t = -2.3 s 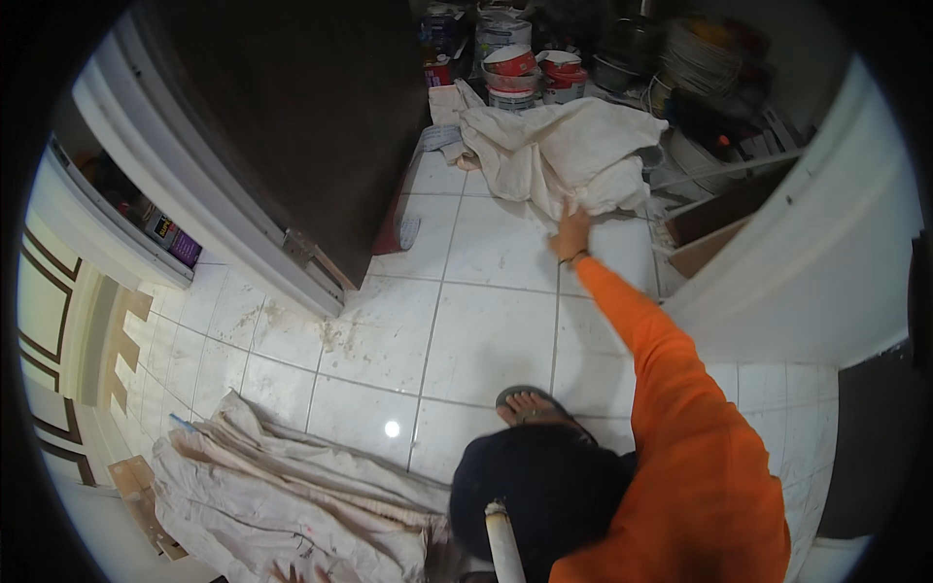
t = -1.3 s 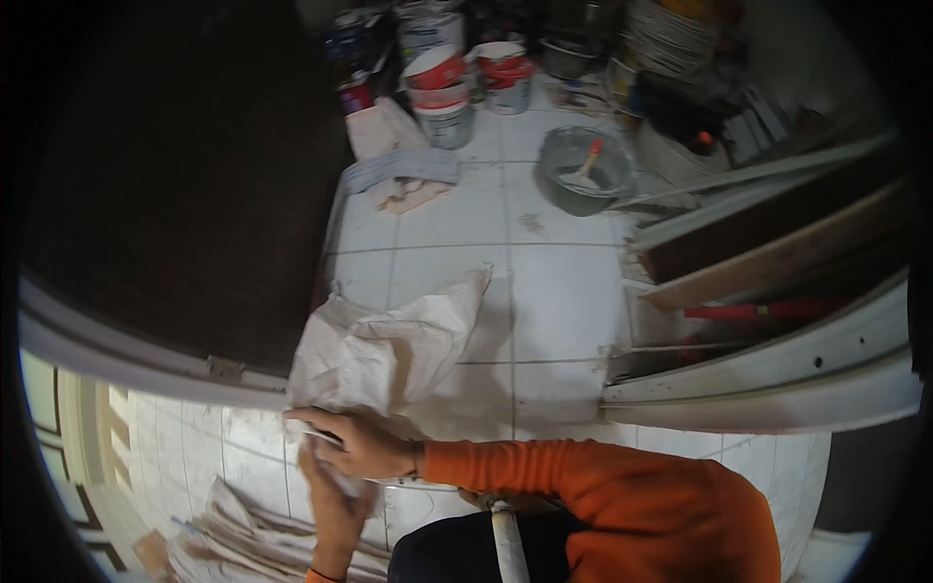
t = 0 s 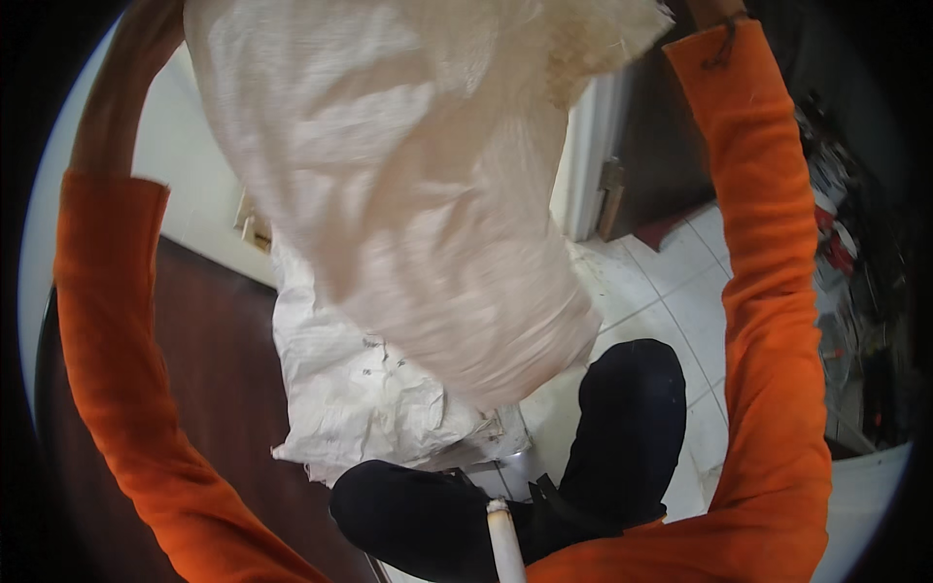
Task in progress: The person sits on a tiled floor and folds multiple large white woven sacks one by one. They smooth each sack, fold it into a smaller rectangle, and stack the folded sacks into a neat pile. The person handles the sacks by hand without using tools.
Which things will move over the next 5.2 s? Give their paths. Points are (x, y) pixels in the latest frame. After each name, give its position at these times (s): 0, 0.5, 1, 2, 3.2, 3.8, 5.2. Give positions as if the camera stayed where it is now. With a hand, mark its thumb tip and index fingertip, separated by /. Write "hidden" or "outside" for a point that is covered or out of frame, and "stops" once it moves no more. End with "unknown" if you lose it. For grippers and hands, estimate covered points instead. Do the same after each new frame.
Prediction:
large white woven sack: (415, 175) (290, 209) (197, 150) (357, 283) hidden hidden (358, 350)
cream sack with orange stitching: (757, 219) (757, 219) (757, 219) (757, 219) (741, 263) (803, 246) (676, 332)
long sandpaper strip: (743, 219) (743, 219) (743, 219) (743, 219) (718, 247) (814, 236) (679, 285)
right hand: outside (298, 8)/outside (284, 70)/(270, 33) (544, 385)/(526, 383) (697, 341)/(707, 329) (771, 268)/(780, 253) (453, 391)/(426, 364)

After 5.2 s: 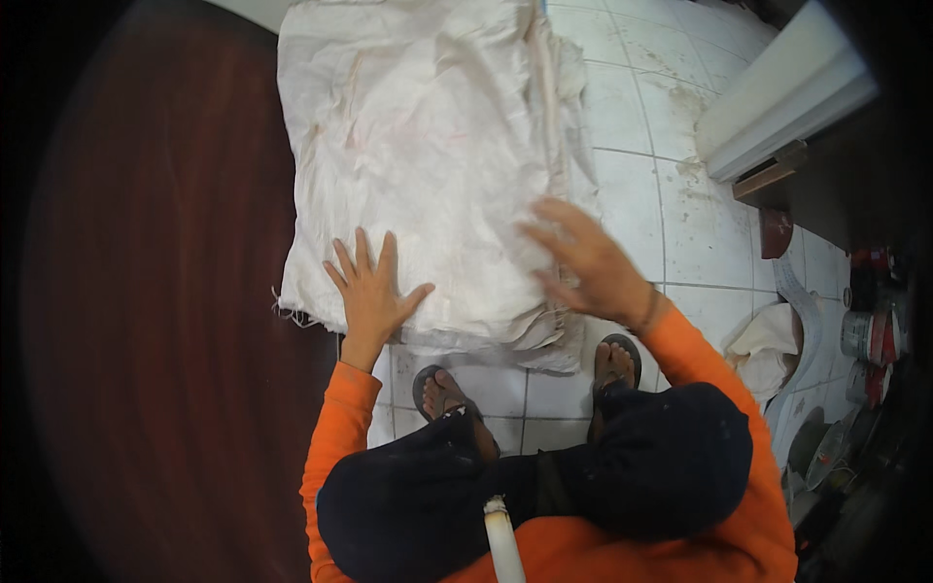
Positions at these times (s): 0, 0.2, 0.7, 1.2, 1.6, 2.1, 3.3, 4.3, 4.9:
large white woven sack: (415, 168) (419, 171) (429, 193) (432, 163) (438, 146) (425, 132) (472, 127) (467, 167) (445, 117)
stack of white woven sacks: (474, 219) (474, 219) (453, 220) (457, 221) (466, 239) (481, 236) (501, 216) (510, 269) (485, 194)
left hand: (424, 289)/(383, 238) (427, 289)/(394, 242) (414, 363)/(427, 309) (412, 319)/(425, 284) (458, 352)/(464, 303) (448, 314)/(468, 281) (473, 262)/(475, 197) (439, 306)/(460, 255) (454, 252)/(464, 178)
right hand: (540, 280)/(524, 229) (482, 319)/(460, 271) (492, 352)/(459, 311) (507, 313)/(482, 280) (547, 307)/(542, 308) (537, 313)/(516, 261) (520, 254)/(519, 219) (574, 336)/(587, 261) (559, 189)/(560, 173)

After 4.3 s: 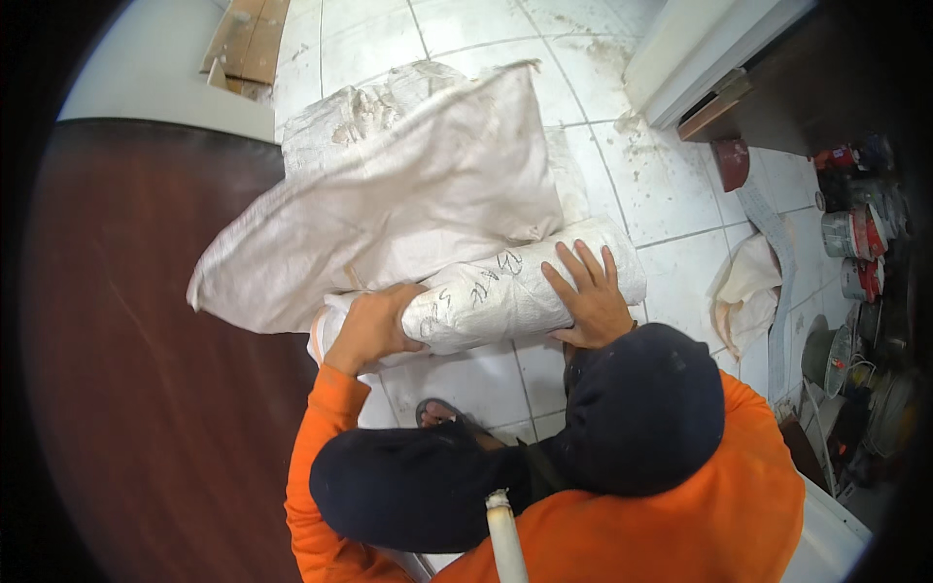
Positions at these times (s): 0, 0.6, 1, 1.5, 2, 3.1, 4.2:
large white woven sack: (401, 204) (366, 157) (354, 133) (345, 120) (355, 159) (395, 239) (379, 243)
stack of white woven sacks: (474, 284) (429, 213) (410, 172) (385, 181) (388, 217) (415, 290) (407, 311)
left hand: (419, 342)/(422, 289) (416, 285)/(402, 215) (380, 204)/(362, 135) (317, 233)/(288, 230) (408, 274)/(383, 274) (387, 350)/(401, 326) (427, 319)/(387, 350)
right hand: (552, 329)/(543, 259) (498, 190)/(495, 170) (487, 189)/(444, 128) (476, 145)/(448, 115) (493, 193)/(452, 145) (496, 352)/(467, 305) (464, 320)/(437, 248)

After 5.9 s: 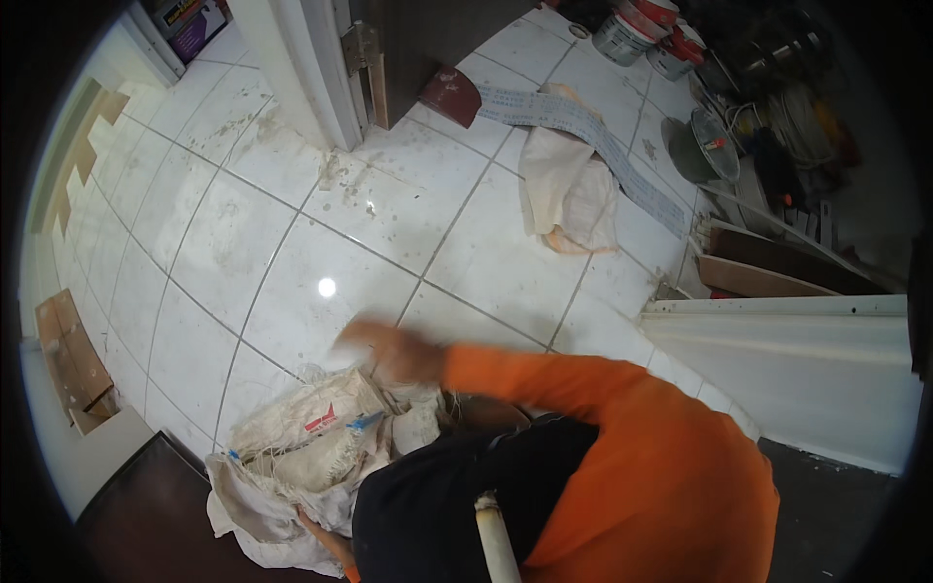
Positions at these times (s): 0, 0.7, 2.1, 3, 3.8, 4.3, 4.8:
stack of white woven sacks: (313, 459) (302, 451) (305, 435) (307, 447) (296, 435) (301, 445) (299, 438)
cream sack with orange stitching: (569, 187) (430, 268) (589, 143) (489, 63) (431, 225) (409, 260) (430, 221)
long sandpaper strip: (571, 120) (416, 224) (616, 146) stops
left hand: (283, 505)/(294, 484) (267, 483)/(276, 458) (267, 484)/(278, 462) (271, 484)/(280, 462) (269, 480)/(274, 455) stops
right hand: (356, 403)/(335, 377) (408, 324)/(396, 312) (644, 235)/(653, 221) (545, 100)/(496, 74) (410, 261)/(412, 246) (433, 258)/(414, 224) (392, 291)/(371, 278)

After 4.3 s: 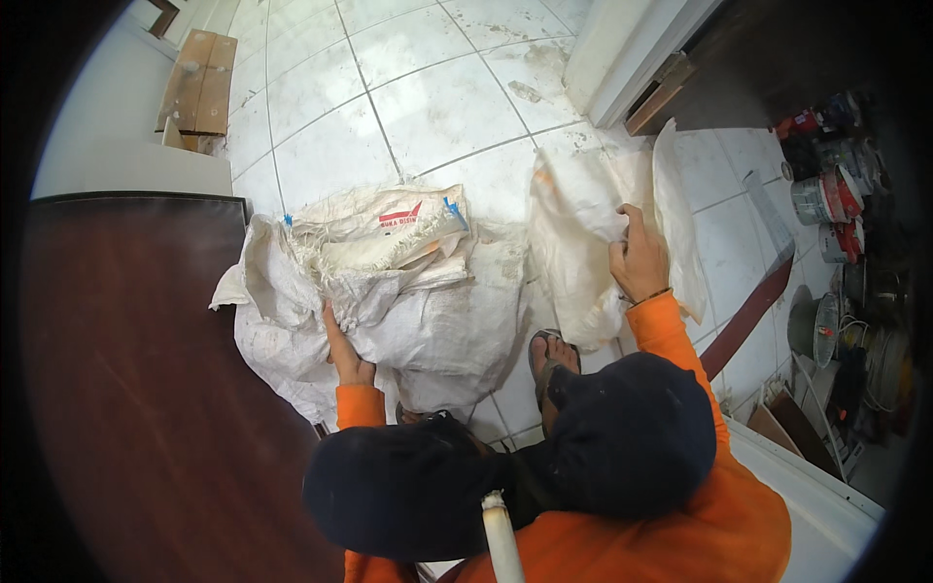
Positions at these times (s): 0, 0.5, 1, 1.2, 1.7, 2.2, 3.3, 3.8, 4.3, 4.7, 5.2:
stack of white woven sacks: (379, 306) (383, 298) (381, 292) (377, 294) (388, 276) (378, 276) (374, 258) (376, 249) (376, 245) (364, 265) (356, 272)
cream sack with orange stitching: (609, 233) (627, 222) (600, 221) (589, 225) (584, 232) (573, 221) (564, 195) (554, 206) (554, 237) (541, 245) (549, 254)
left hand: (328, 304)/(344, 292) (324, 307)/(342, 290) (318, 316)/(338, 299) (317, 319)/(338, 299) (326, 319)/(342, 301) (330, 310)/(347, 293) (337, 271)/(354, 257) (343, 258)/(364, 241) (352, 266)/(372, 251) (349, 262)/(374, 251) (445, 269)/(402, 196)
right hand: (624, 245)/(627, 213) (556, 249)/(549, 227) (517, 263)/(516, 227) (513, 263)/(505, 233) (496, 296)/(487, 270) (503, 300)/(495, 284) (520, 325)/(517, 298) (518, 329)/(517, 311) (443, 328)/(423, 315) (457, 234)/(410, 216) (452, 225)/(429, 219)

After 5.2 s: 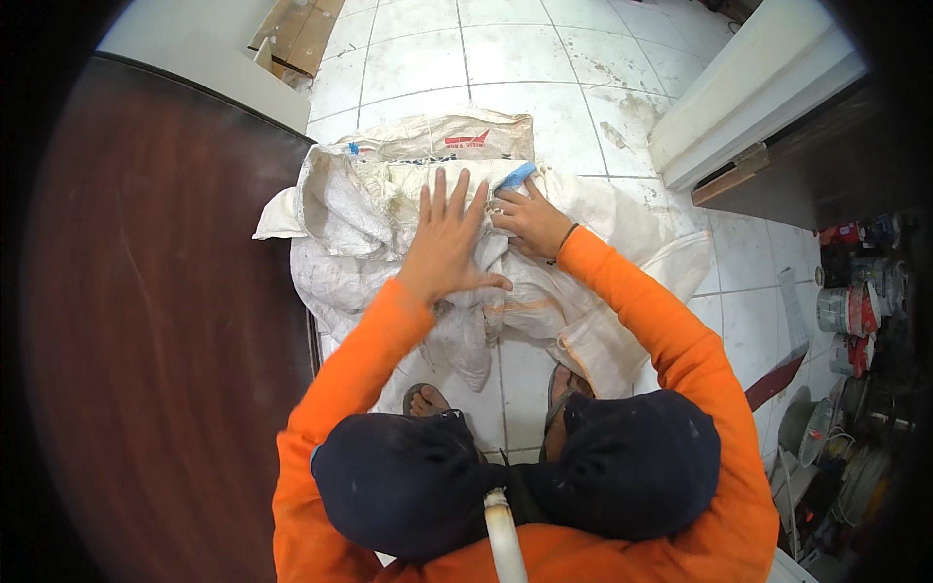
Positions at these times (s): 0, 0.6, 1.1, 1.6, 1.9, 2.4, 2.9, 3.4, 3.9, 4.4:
stack of white woven sacks: (415, 248) (426, 238) (409, 238) (403, 234) (402, 237) (417, 229) (406, 206) (396, 212) (395, 207) (380, 224)
cream sack with orange stitching: (598, 291) (602, 292) (601, 247) (553, 272) (548, 273) (571, 292) (577, 286) (561, 278) (558, 261) (526, 237)
left hand: (503, 273)/(488, 192) (493, 260)/(483, 229) (493, 258)/(495, 237) (468, 225)/(492, 217) (484, 214)/(499, 221) (492, 188)/(491, 174) (537, 194)/(516, 194) (530, 211)/(508, 216) (517, 222)/(515, 221) (513, 189)/(517, 187)
right hand: (517, 236)/(499, 222) (551, 240)/(540, 228) (464, 209)/(460, 195) (523, 161)/(535, 154) (499, 201)/(498, 192) (506, 234)/(511, 209) (501, 244)/(505, 207) (572, 240)/(556, 229) (459, 154)/(455, 158) (553, 170)/(561, 176)

